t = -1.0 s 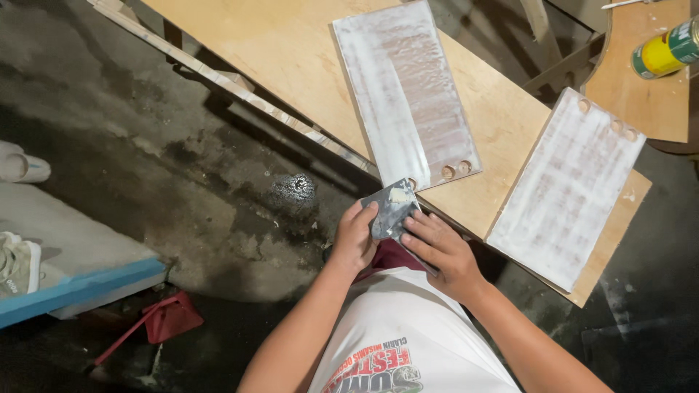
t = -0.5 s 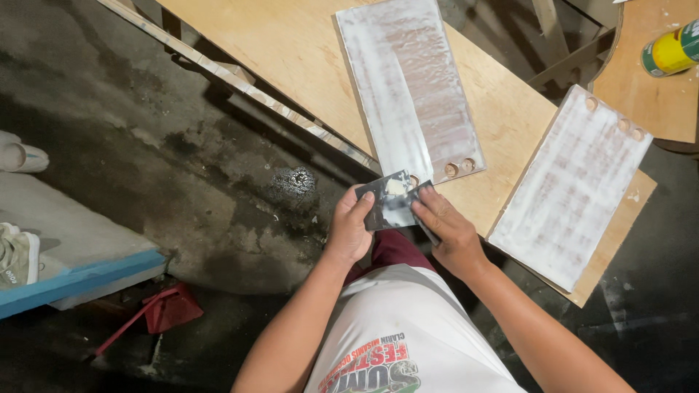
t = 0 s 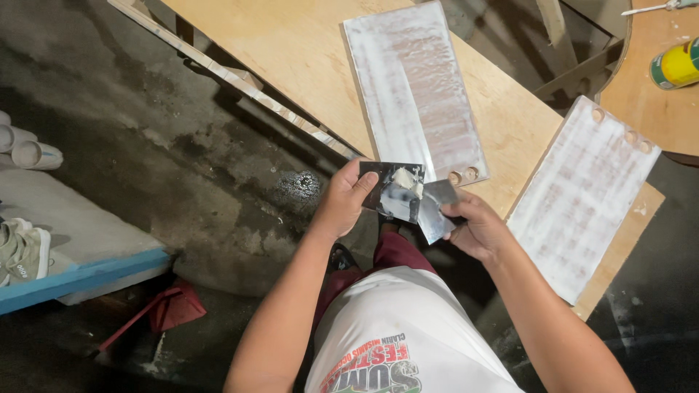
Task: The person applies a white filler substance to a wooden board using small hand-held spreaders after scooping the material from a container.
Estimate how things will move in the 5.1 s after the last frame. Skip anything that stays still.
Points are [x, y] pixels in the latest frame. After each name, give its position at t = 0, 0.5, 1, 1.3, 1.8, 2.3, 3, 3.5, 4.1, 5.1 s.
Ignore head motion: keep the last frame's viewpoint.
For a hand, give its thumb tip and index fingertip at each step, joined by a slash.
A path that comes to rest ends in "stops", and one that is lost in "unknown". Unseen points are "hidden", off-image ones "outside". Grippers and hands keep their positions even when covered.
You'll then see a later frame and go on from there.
putty-smeared metal spreader: [392, 190] [386, 174] [409, 150] [414, 149] [406, 127] [385, 157] [363, 157] [358, 167] [359, 168] [377, 197]
dark metal spreader: [437, 210] [455, 170] [462, 139] [462, 129] [443, 139] [406, 11] [400, 26] [397, 24] [388, 27] [410, 90]
left hand: [376, 169]/[379, 167] [370, 160]/[379, 163] [391, 142]/[399, 145] [396, 140]/[402, 149] [389, 117]/[391, 118] [369, 145]/[374, 144] [345, 152]/[355, 150] [340, 162]/[349, 161] [342, 161]/[349, 158] [361, 189]/[365, 184]
right hand: [441, 210]/[434, 193] [458, 171]/[458, 157] [464, 139]/[463, 130] [461, 132]/[456, 120] [450, 143]/[439, 139] [420, 12]/[399, 8] [409, 21]/[395, 14] [409, 29]/[398, 16] [407, 22]/[384, 21] [431, 89]/[402, 87]

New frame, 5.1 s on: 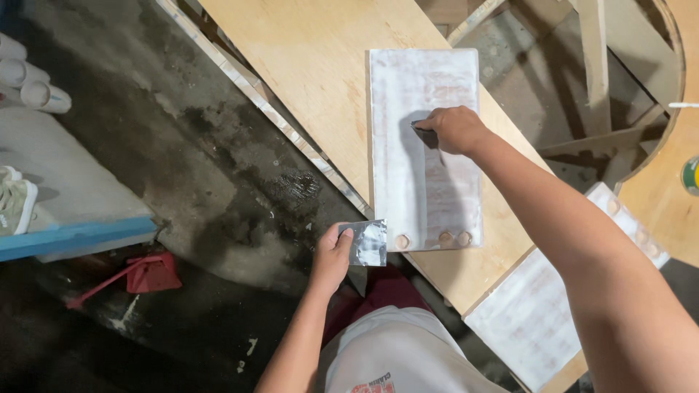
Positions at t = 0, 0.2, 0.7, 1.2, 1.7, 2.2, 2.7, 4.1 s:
putty-smeared metal spreader: [363, 242] [354, 253] [355, 282] [349, 293] [361, 273] [380, 231] [370, 208] [343, 233]
dark metal spreader: [425, 133] [427, 160] [427, 232] [481, 273] [485, 253] [477, 119] [447, 63] [444, 84]
left hand: [348, 232]/[354, 224] [340, 242]/[347, 234] [344, 270]/[352, 261] [334, 282]/[342, 272] [356, 266]/[357, 255] [375, 221]/[374, 212] [359, 199]/[356, 193] [332, 227]/[335, 220]
right hand: [447, 138]/[418, 127] [447, 168]/[420, 153] [447, 246]/[424, 232] [488, 288]/[468, 261] [490, 265]/[492, 257] [486, 126]/[466, 107] [462, 59]/[438, 52] [468, 85]/[438, 77]

